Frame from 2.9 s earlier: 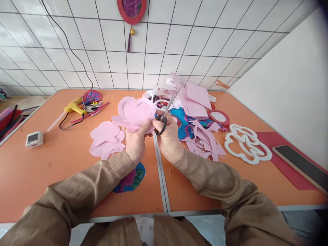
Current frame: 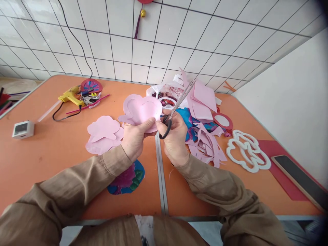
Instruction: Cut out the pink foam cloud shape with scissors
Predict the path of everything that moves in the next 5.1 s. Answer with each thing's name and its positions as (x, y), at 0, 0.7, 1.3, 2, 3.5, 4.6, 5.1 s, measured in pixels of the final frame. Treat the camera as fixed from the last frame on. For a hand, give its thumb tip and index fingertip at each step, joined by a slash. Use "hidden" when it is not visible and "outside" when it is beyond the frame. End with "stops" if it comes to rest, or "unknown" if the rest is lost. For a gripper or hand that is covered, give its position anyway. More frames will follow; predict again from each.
pink foam cloud shape: (142, 113) (136, 102) (137, 103) (138, 102) (134, 105) (138, 111) (140, 111)
black-handled scissors: (172, 115) (162, 120) (158, 122) (157, 122) (156, 124) (158, 126) (156, 132)
left hand: (158, 118)/(152, 119) (151, 106)/(145, 109) (151, 109)/(145, 109) (150, 108)/(145, 111) (150, 110)/(144, 112) (157, 112)/(149, 122) (159, 113)/(150, 125)
right hand: (154, 118)/(163, 113) (158, 129)/(150, 124) (154, 130)/(151, 133) (152, 131)/(151, 130) (149, 130)/(151, 133) (148, 131)/(147, 134) (147, 130)/(146, 132)

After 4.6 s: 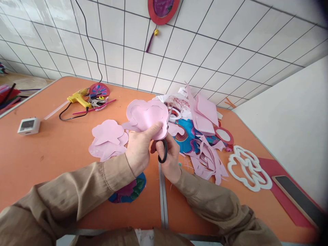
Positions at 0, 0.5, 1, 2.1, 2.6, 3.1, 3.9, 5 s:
pink foam cloud shape: (148, 118) (149, 118) (148, 118) (147, 113) (143, 100) (144, 103) (145, 107) (152, 113)
black-handled scissors: (165, 135) (162, 140) (162, 140) (165, 134) (180, 139) (167, 148) (172, 149) (160, 163)
left hand: (166, 121)/(157, 131) (168, 123)/(157, 133) (165, 123)/(155, 138) (161, 118)/(155, 123) (152, 113)/(150, 103) (148, 120)/(148, 106) (143, 122)/(149, 111) (163, 123)/(158, 113)
right hand: (156, 139)/(153, 142) (155, 138)/(153, 140) (154, 138)/(152, 139) (155, 139)/(153, 139) (186, 148)/(170, 145) (170, 147)/(166, 142) (176, 163)/(171, 151) (173, 126)/(163, 127)

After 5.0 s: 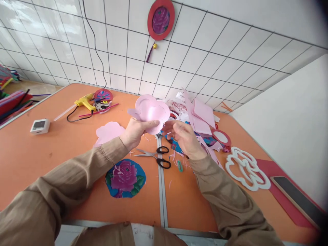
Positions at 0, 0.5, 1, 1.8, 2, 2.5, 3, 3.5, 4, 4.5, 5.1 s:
pink foam cloud shape: (152, 113) (158, 127) (158, 143) (138, 166) (138, 163) (136, 168) (137, 177) (137, 176) (137, 172) stops
left hand: (161, 122)/(157, 114) (170, 134)/(165, 126) (153, 119)/(154, 124) (139, 152)/(139, 155) (137, 150)/(137, 152) (134, 154)/(136, 157) (141, 163)/(139, 166) (141, 162)/(140, 165) stops
right hand: (170, 125)/(162, 127) (171, 124)/(183, 136) (165, 132)/(177, 141) (163, 159)/(158, 160) (164, 159)/(157, 158) (161, 155)/(156, 154) (145, 166)/(149, 170) (150, 159)/(151, 162) (142, 173)/(144, 166) (144, 169)/(154, 169) (145, 164)/(152, 167)

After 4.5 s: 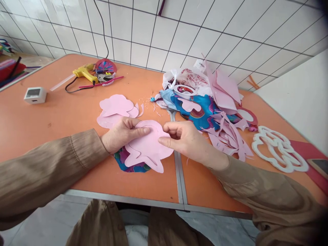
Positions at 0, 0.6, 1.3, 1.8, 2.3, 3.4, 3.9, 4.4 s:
pink foam cloud shape: (149, 144) (149, 144) (149, 142) (149, 144) (153, 131) (151, 132) (157, 124) (160, 119)
left hand: (156, 130)/(148, 138) (155, 131)/(148, 136) (154, 128)/(149, 135) (155, 131)/(145, 138) (130, 103)/(144, 114) (143, 122)/(142, 124) (139, 108)/(139, 129) (151, 134)/(139, 138)
right hand: (157, 140)/(170, 141) (159, 135)/(167, 140) (161, 138)/(162, 132) (156, 135)/(166, 140) (165, 123)/(172, 130) (163, 123)/(166, 132) (170, 118)/(174, 127) (173, 114)/(174, 122)

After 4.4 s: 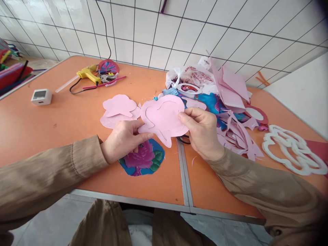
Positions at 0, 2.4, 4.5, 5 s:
pink foam cloud shape: (163, 118) (161, 127) (161, 125) (164, 120)
left hand: (155, 134)/(142, 138) (160, 134)/(153, 149) (162, 136)/(153, 147) (160, 135)/(154, 144)
right hand: (177, 113)/(179, 121) (180, 110)/(185, 128) (170, 119)/(181, 133) unknown

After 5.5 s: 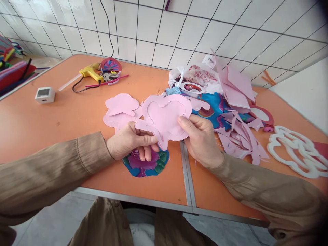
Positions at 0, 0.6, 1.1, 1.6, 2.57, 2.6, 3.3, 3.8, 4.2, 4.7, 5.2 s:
pink foam cloud shape: (166, 119) (165, 120) (167, 119) (165, 119) (155, 128) (155, 128) (148, 117) (148, 113) (149, 114) stops
left hand: (168, 140)/(159, 149) (165, 137)/(156, 144) (157, 136)/(142, 134) (156, 133)/(146, 134) (155, 120)/(157, 125) (154, 120)/(157, 125) (142, 113)/(152, 110) (147, 109)/(148, 110) (146, 110)/(147, 110) (144, 113)/(149, 114) (143, 113)/(149, 113)
right hand: (177, 117)/(183, 133) (177, 118)/(183, 133) (178, 117)/(183, 130) (177, 117)/(181, 132) (166, 121)/(174, 133) (166, 120)/(172, 131) (160, 137)/(156, 135) (165, 124)/(173, 142) (163, 128)/(172, 144) (159, 131)/(170, 145) (160, 131)/(169, 146)

